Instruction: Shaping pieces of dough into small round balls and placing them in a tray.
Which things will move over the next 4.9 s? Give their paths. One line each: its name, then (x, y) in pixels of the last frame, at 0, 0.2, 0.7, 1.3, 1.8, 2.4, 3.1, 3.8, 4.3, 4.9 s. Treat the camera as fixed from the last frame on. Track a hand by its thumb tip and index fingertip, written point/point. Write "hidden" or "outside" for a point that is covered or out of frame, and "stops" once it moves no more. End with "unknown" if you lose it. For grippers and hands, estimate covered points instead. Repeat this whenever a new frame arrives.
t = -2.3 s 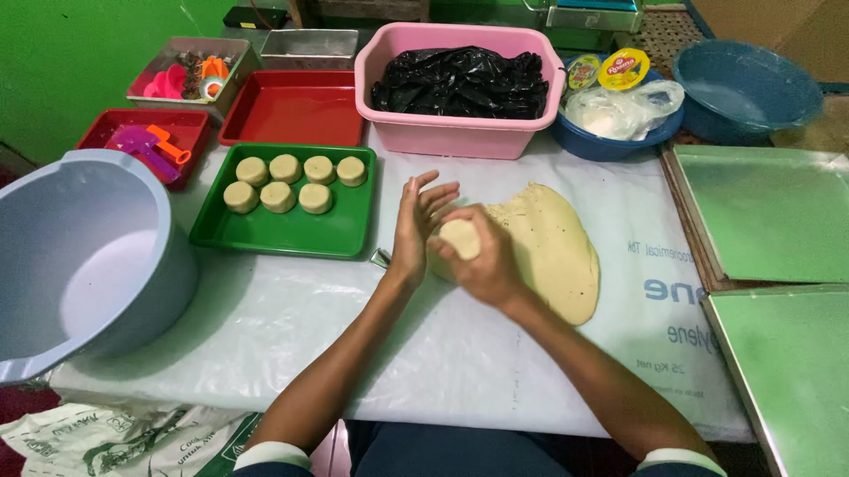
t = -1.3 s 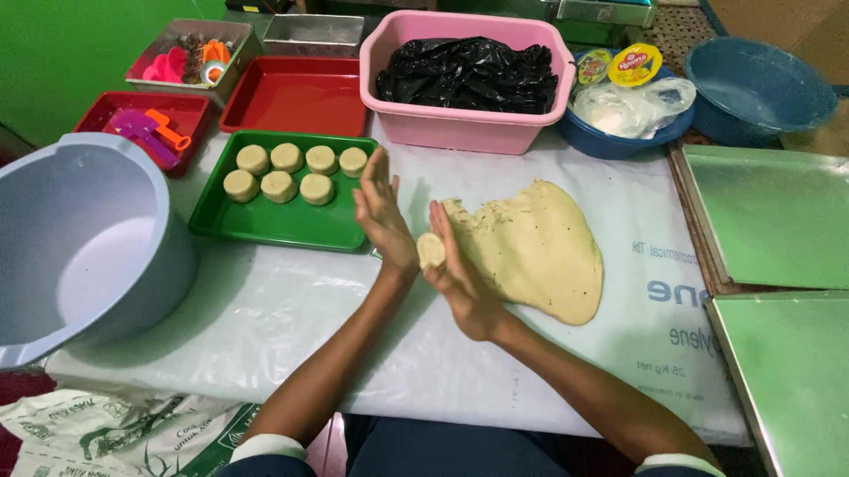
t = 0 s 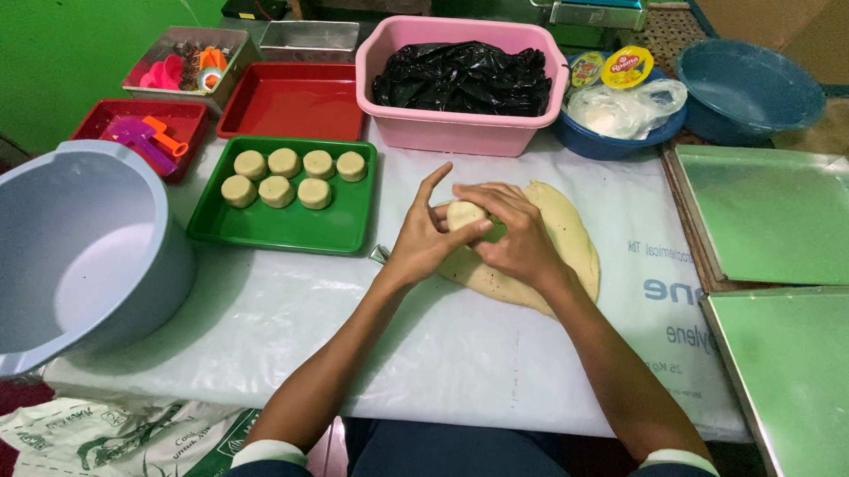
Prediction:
small round dough piece: (466, 217) (469, 224) (465, 224) (462, 224) (464, 226) (474, 220) (468, 222) (473, 214) (483, 247) (483, 247)
left hand: (484, 229)/(444, 167) (483, 235)/(448, 173) (477, 230)/(452, 176) (485, 234)/(460, 172) (488, 233)/(462, 174) (481, 229)/(470, 183) (480, 226)/(462, 180) (458, 199)/(455, 179) (463, 261)/(473, 182) (473, 236)/(469, 174)
right hand: (463, 225)/(454, 193) (465, 234)/(451, 202) (467, 238)/(450, 208) (469, 233)/(450, 200) (467, 242)/(449, 198) (470, 229)/(461, 200) (452, 248)/(452, 204) (456, 226)/(462, 185) (488, 204)/(490, 146) (484, 208)/(475, 155)

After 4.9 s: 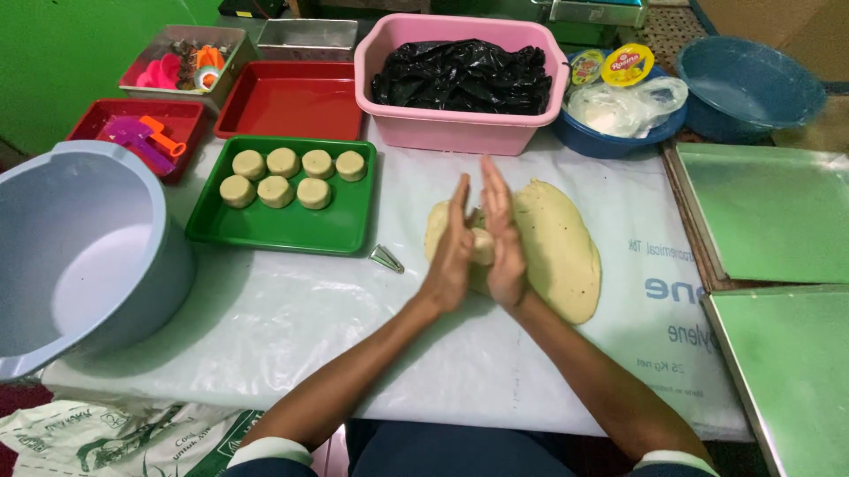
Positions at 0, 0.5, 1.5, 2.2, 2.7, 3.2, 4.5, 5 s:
small round dough piece: (482, 246) (447, 247) (513, 250) (511, 251) (451, 241) (477, 246) (489, 254) (508, 252)
left hand: (472, 235)/(467, 174) (429, 213)/(416, 152) (525, 326)/(511, 201) (525, 299)/(501, 189) (437, 188)/(406, 133) (483, 240)/(464, 158) (501, 282)/(482, 178) (518, 287)/(495, 196)
right hand: (482, 207)/(474, 155) (451, 258)/(436, 188) (534, 196)/(519, 142) (553, 198)/(517, 142) (474, 246)/(445, 200) (490, 223)/(441, 203) (510, 202)/(480, 173) (562, 186)/(521, 138)

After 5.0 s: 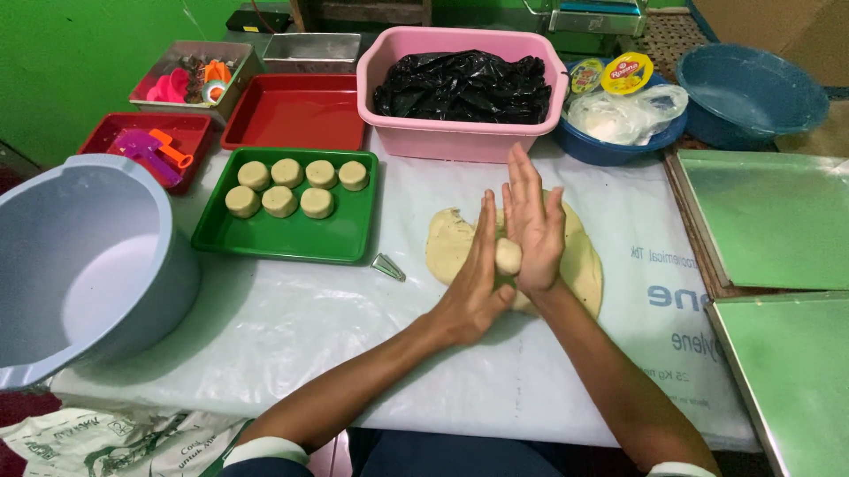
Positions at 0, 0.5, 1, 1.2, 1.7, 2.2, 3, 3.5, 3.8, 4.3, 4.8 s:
small round dough piece: (508, 257) (470, 252) (454, 246) (456, 237) (477, 217) (457, 223) (480, 235) (469, 228) (480, 233) stops
left hand: (517, 291)/(495, 202) (469, 224)/(428, 159) (441, 218)/(423, 151) (426, 191)/(416, 155) (465, 197)/(469, 199) (472, 216)/(456, 186) (482, 223)/(474, 195) (474, 218)/(457, 186) (491, 243)/(468, 186) (481, 225)/(464, 189) (494, 256)/(474, 189)
right hand: (561, 192)/(521, 145) (501, 233)/(460, 178) (469, 229)/(440, 212) (445, 243)/(433, 210) (472, 214)/(469, 194) (450, 248)/(450, 193) (456, 243)/(459, 223) (453, 244)/(453, 209) (463, 244)/(474, 217) (458, 250)/(460, 227) (463, 245)/(460, 226)

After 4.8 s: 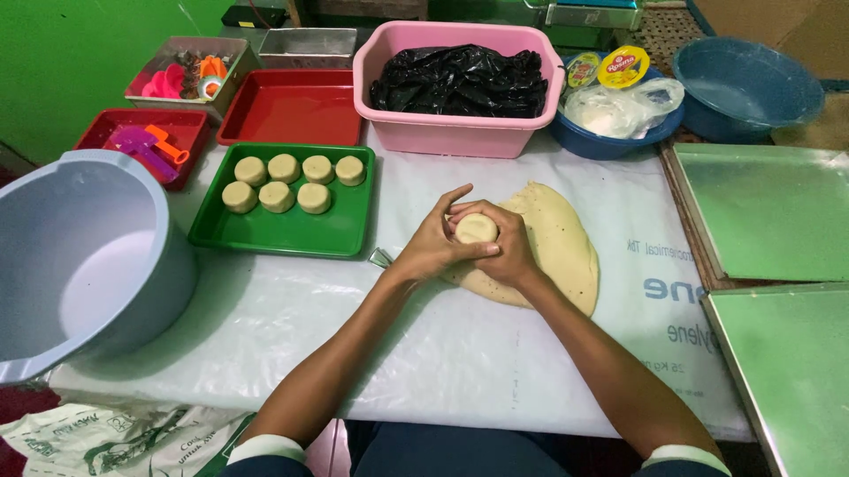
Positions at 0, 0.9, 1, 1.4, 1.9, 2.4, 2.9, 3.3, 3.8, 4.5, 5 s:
small round dough piece: (476, 232) (461, 217) (459, 216) (458, 223) (457, 228) (457, 229) (457, 253) (459, 229) (461, 224) (470, 233) (469, 240)
left hand: (489, 252)/(469, 184) (472, 231)/(446, 166) (476, 230)/(470, 192) (471, 220)/(472, 216) (466, 213)/(473, 217) (468, 211)/(477, 221) (472, 245)/(469, 244) (466, 213)/(475, 216) (468, 216)/(472, 214) (487, 239)/(483, 234) (472, 245)/(457, 192)
right hand: (459, 240)/(455, 222) (470, 215)/(476, 199) (463, 215)/(469, 207) (472, 211)/(466, 206) (471, 214)/(462, 209) (472, 212)/(461, 206) (468, 240)/(454, 232) (483, 203)/(455, 196) (439, 243)/(453, 178) (457, 249)/(446, 222) (449, 255)/(440, 226)

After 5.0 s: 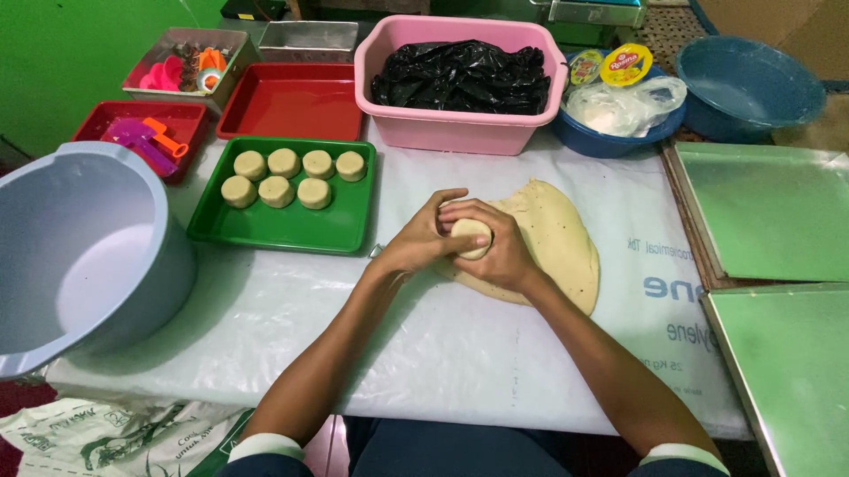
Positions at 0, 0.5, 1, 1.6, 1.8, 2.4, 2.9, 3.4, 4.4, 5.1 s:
small round dough piece: (471, 238) (474, 233) (469, 231) (468, 234) (469, 239) (472, 230) (462, 221) (462, 225) (470, 222) (458, 220)
left hand: (474, 243)/(458, 190) (480, 246)/(453, 175) (476, 225)/(444, 174) (472, 220)/(445, 178) (475, 230)/(448, 177) (485, 239)/(461, 180) (465, 208)/(450, 180) (478, 238)/(453, 176) (485, 238)/(461, 179) (483, 241)/(469, 193)
right hand: (451, 253)/(442, 224) (452, 253)/(446, 198) (452, 246)/(453, 217) (447, 251)/(447, 217) (448, 256)/(438, 221) (455, 245)/(452, 220) (445, 247)/(443, 202) (456, 249)/(443, 210) (462, 244)/(457, 213) (453, 238)/(459, 216)

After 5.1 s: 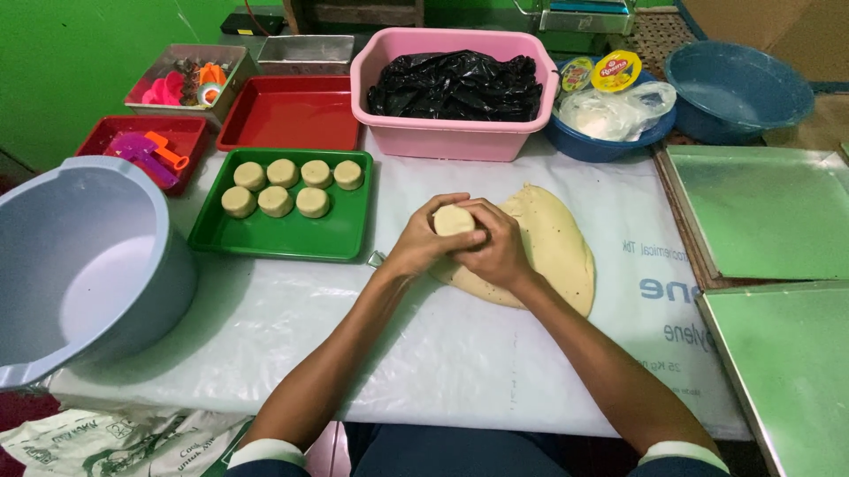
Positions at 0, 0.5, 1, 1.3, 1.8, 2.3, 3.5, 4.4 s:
left hand: (478, 244)/(464, 197) (478, 245)/(468, 219) (481, 246)/(469, 230) (481, 235)/(471, 219) (480, 226)/(468, 211) (469, 207)/(444, 195) (467, 219)/(451, 192) (486, 245)/(463, 188)
right hand: (448, 241)/(454, 219) (458, 233)/(448, 214) (464, 227)/(442, 211) (463, 226)/(444, 200) (452, 241)/(445, 189) (458, 232)/(456, 200) (439, 248)/(450, 218) (452, 243)/(446, 225)

